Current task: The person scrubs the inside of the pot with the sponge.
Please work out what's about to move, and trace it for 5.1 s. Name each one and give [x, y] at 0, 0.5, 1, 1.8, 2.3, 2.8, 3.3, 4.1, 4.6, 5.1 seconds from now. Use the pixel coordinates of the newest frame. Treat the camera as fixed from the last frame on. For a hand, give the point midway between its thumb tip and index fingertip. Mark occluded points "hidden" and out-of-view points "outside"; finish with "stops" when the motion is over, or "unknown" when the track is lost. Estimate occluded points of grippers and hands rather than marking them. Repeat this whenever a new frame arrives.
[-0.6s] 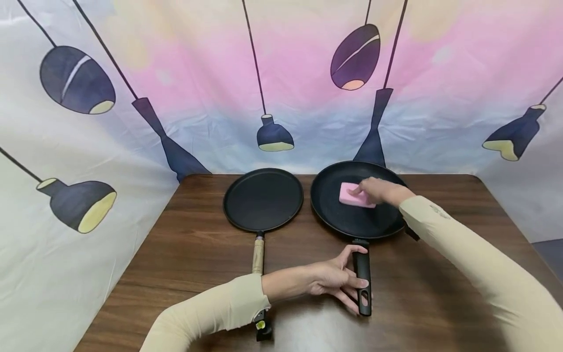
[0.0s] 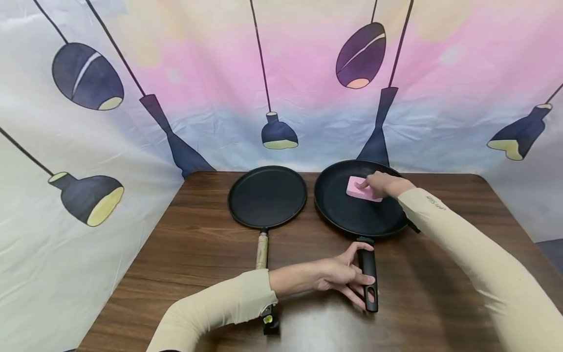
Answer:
pink sponge: [363, 189] [370, 215] [362, 194] [377, 208] [356, 209] [369, 182] [376, 210] [325, 194] [352, 207] [385, 222]
right hand: [360, 191] [369, 216] [360, 198] [374, 206] [355, 212] [367, 185] [370, 214] [322, 199] unknown

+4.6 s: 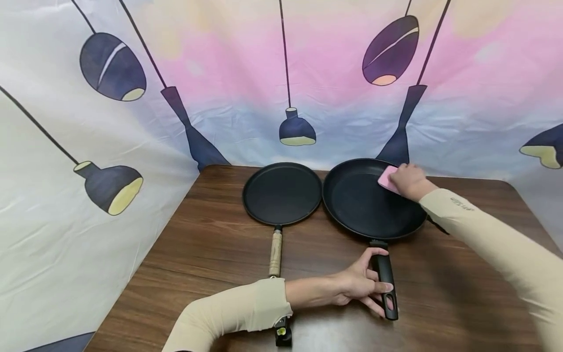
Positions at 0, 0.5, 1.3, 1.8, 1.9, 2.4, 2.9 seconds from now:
pink sponge: [371, 208] [407, 226] [347, 194] [373, 186] [387, 183] [444, 185] hidden

